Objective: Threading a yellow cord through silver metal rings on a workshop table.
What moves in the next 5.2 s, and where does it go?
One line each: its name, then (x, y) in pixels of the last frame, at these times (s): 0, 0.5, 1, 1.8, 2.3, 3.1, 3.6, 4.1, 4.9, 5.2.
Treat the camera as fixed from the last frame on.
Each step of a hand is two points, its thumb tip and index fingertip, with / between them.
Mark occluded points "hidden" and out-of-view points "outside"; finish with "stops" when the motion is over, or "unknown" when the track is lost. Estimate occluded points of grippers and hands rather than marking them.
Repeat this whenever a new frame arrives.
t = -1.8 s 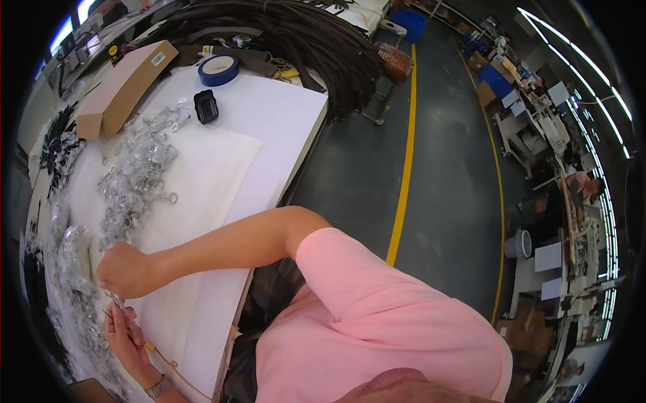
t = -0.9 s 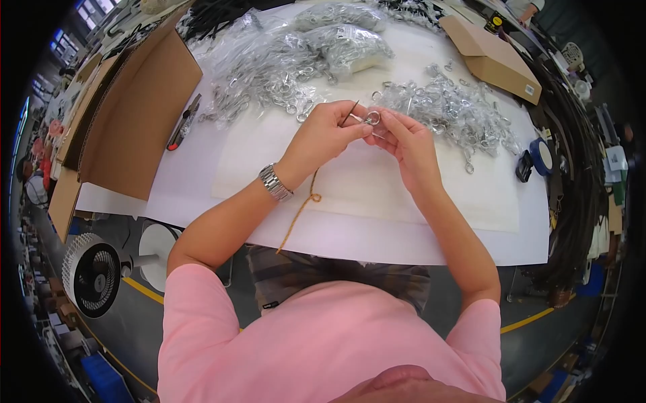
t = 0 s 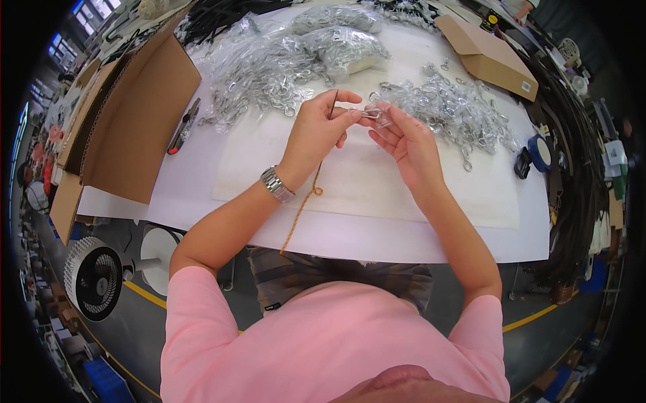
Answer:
yellow-handled awl with cord: (325, 136) (324, 137) (323, 141) (311, 141) (312, 150) (301, 128) (311, 133) (313, 136) (339, 154) (334, 154)
silver snap hook in plastic sleeve: (367, 114) (375, 121) (361, 132) (365, 122) (365, 123) hidden hidden hidden hidden hidden
silver snap hook in plastic sleeve: hidden hidden hidden hidden hidden (352, 129) (357, 144) (363, 141) (379, 128) (376, 130)
left hand: (360, 111)/(362, 104) (360, 106)/(369, 104) (366, 115)/(363, 116) (356, 127)/(375, 116) (351, 122)/(368, 109) (340, 118)/(335, 116) (360, 125)/(354, 131) (358, 126)/(350, 127) (375, 133)/(376, 140) (372, 137)/(376, 137)
right hand: (397, 106)/(378, 107) (387, 111)/(372, 109) (365, 127)/(354, 122) (373, 128)/(369, 137) (368, 128)/(357, 132) (370, 121)/(379, 101) (363, 138)/(350, 145) (365, 134)/(356, 140) (393, 105)/(366, 105) (391, 109)/(370, 108)

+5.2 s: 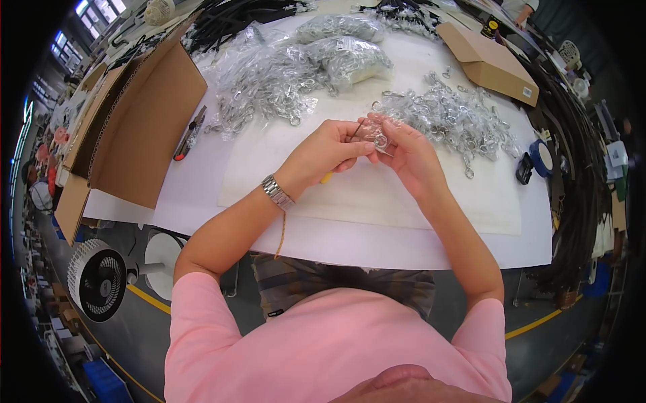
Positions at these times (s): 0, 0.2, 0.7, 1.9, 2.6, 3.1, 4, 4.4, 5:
yellow-handled awl with cord: (337, 162) (331, 155) (330, 148) (329, 152) (324, 149) (314, 147) (317, 149) (278, 125) (297, 135)
silver snap hook in plastic sleeve: (378, 139) (378, 133) (375, 125) (379, 131) (362, 138) (362, 126) (367, 129) hidden hidden
left hand: (374, 146)/(378, 146) (369, 137)/(373, 135) (366, 125)/(368, 128) (374, 136)/(375, 116) (364, 128)/(364, 127) (351, 122)/(361, 118) (356, 130)/(369, 116) (308, 120)/(301, 114) (323, 130)/(325, 123)
right hand: (392, 118)/(372, 117) (399, 116)/(379, 115) (407, 113)/(389, 112) (385, 130)/(370, 124) (364, 146)/(357, 144) (372, 137)/(365, 147) (368, 138)/(356, 142) (407, 114)/(391, 114) (377, 135)/(366, 129)

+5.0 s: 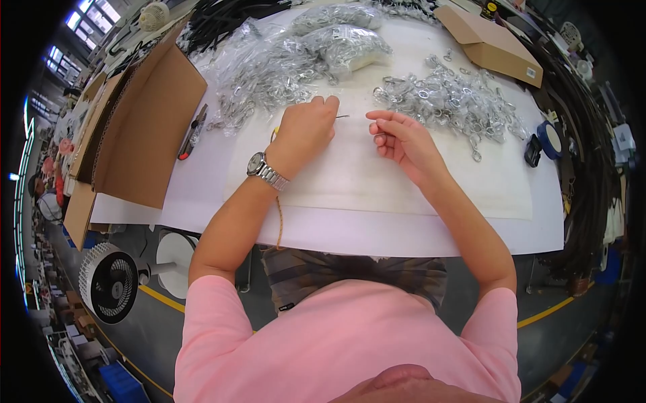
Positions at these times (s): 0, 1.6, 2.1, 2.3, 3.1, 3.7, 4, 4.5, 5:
yellow-handled awl with cord: (300, 126) (319, 128) (339, 150) (339, 150) (328, 133) (331, 141) (316, 130) (322, 134) (311, 133)
silver snap hook in plastic sleeve: hidden (384, 122) (378, 121) (380, 122) (370, 108) (373, 113) (373, 122) (360, 128) (361, 116)
left hand: (326, 120)/(327, 113) (360, 114)/(360, 113) (378, 126)/(378, 134) (377, 132)/(378, 135) (361, 106)/(367, 101) (371, 116)/(373, 100) (353, 98)/(364, 99) (360, 116)/(359, 116) (347, 104)/(358, 107)
right hand: (380, 121)/(369, 116) (380, 114)/(371, 125) (389, 102)/(366, 108) (396, 101)/(371, 105) (403, 97)/(381, 101) (381, 111)/(361, 112) (381, 109)/(364, 115) (363, 136)/(356, 142) (370, 128)/(366, 141)

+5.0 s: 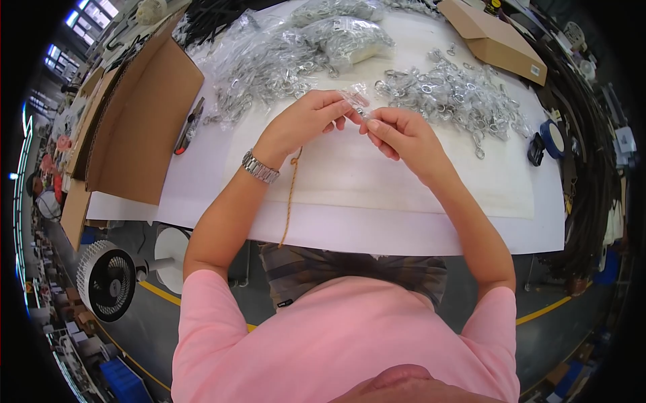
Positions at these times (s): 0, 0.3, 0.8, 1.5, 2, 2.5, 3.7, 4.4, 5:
yellow-handled awl with cord: (310, 127) (308, 135) (311, 137) (293, 116) (300, 108) (326, 123) (312, 119) (317, 123) (322, 122)
silver snap hook in plastic sleeve: (361, 110) (365, 114) (376, 112) hidden hidden hidden hidden hidden hidden
silver snap hook in plastic sleeve: hidden hidden hidden hidden hidden (361, 117) (361, 97) (377, 120) (374, 123)
left hand: (347, 97)/(358, 100) (360, 120)/(378, 108) (354, 107)/(361, 100) (325, 109)/(329, 97) (336, 100)/(332, 94) (359, 93)/(359, 96) (351, 88)/(348, 105) (364, 97)/(359, 118) (366, 110)/(357, 124)
right hand: (371, 122)/(367, 136) (374, 122)/(370, 134) (382, 112)/(372, 121) (389, 109)/(376, 104) (386, 104)/(376, 99) (366, 110)/(360, 118) (383, 109)/(383, 120) (380, 112)/(371, 122) (380, 112)/(371, 121)

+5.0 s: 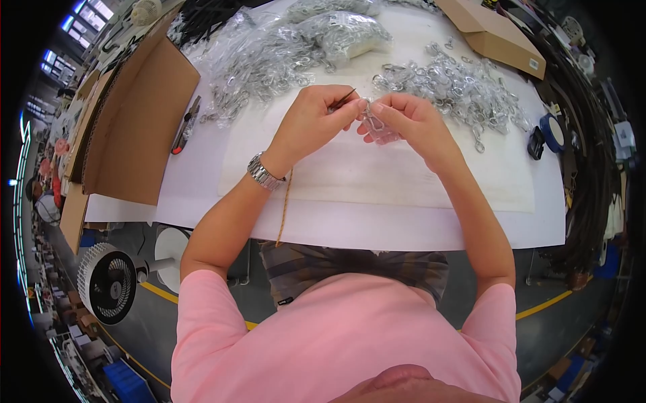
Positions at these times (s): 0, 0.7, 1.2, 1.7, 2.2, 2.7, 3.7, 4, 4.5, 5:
yellow-handled awl with cord: (319, 118) (319, 119) (320, 122) (344, 140) (330, 137) (323, 124) (325, 127) (320, 124) (322, 123) (309, 112)
silver snap hook in plastic sleeve: (372, 118) (378, 115) (377, 137) (382, 99) (377, 104) (372, 100) (372, 115) (369, 115) (362, 118) (358, 104)
left hand: (364, 105)/(355, 119) (363, 103)/(356, 112) (365, 109)/(358, 111) (389, 115)/(382, 120) (376, 116)/(375, 118) (360, 94)/(365, 95) (362, 95)/(371, 99) (363, 98)/(365, 102) (360, 102)/(367, 104) (315, 77)/(322, 75)
right hand: (378, 107)/(369, 115) (378, 112)/(372, 113) (365, 123)/(360, 135) (396, 80)/(368, 83) (396, 90)/(374, 92) (406, 87)/(383, 86) (378, 100)/(364, 91) (372, 101)/(361, 101) (374, 112)/(361, 123) (373, 107)/(361, 114)

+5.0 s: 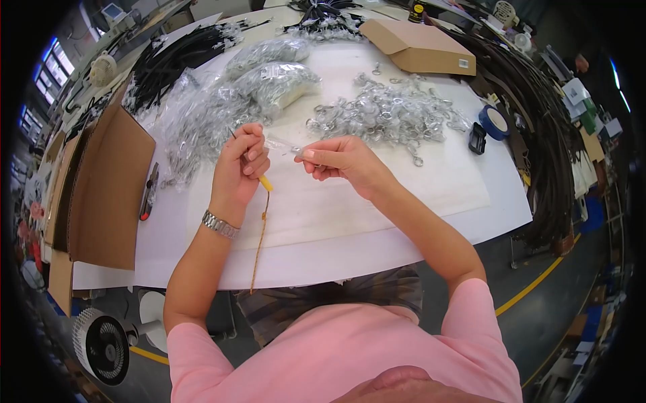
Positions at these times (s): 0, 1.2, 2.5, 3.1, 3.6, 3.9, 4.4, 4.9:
yellow-handled awl with cord: (253, 167) (267, 183) (223, 148) (214, 144) (214, 145) (214, 141) (217, 151) (218, 149)
heap of bagged silver snap hooks: (202, 133) (202, 133) (202, 133) (198, 129) (198, 137) (200, 139) (206, 143) (212, 145)
left hand: (254, 133)/(260, 130) (294, 152)/(304, 141) (229, 115)/(241, 115) (212, 115)/(221, 112) (212, 113)/(222, 110) (212, 112)/(223, 108) (217, 117)/(226, 115) (219, 116)/(228, 113)
right hand: (308, 151)/(300, 160) (304, 156)/(298, 155) (266, 151)/(270, 118) (244, 131)/(252, 100) (244, 168)/(233, 146) (248, 131)/(247, 107) (238, 141)/(240, 139) (235, 141)/(239, 136)

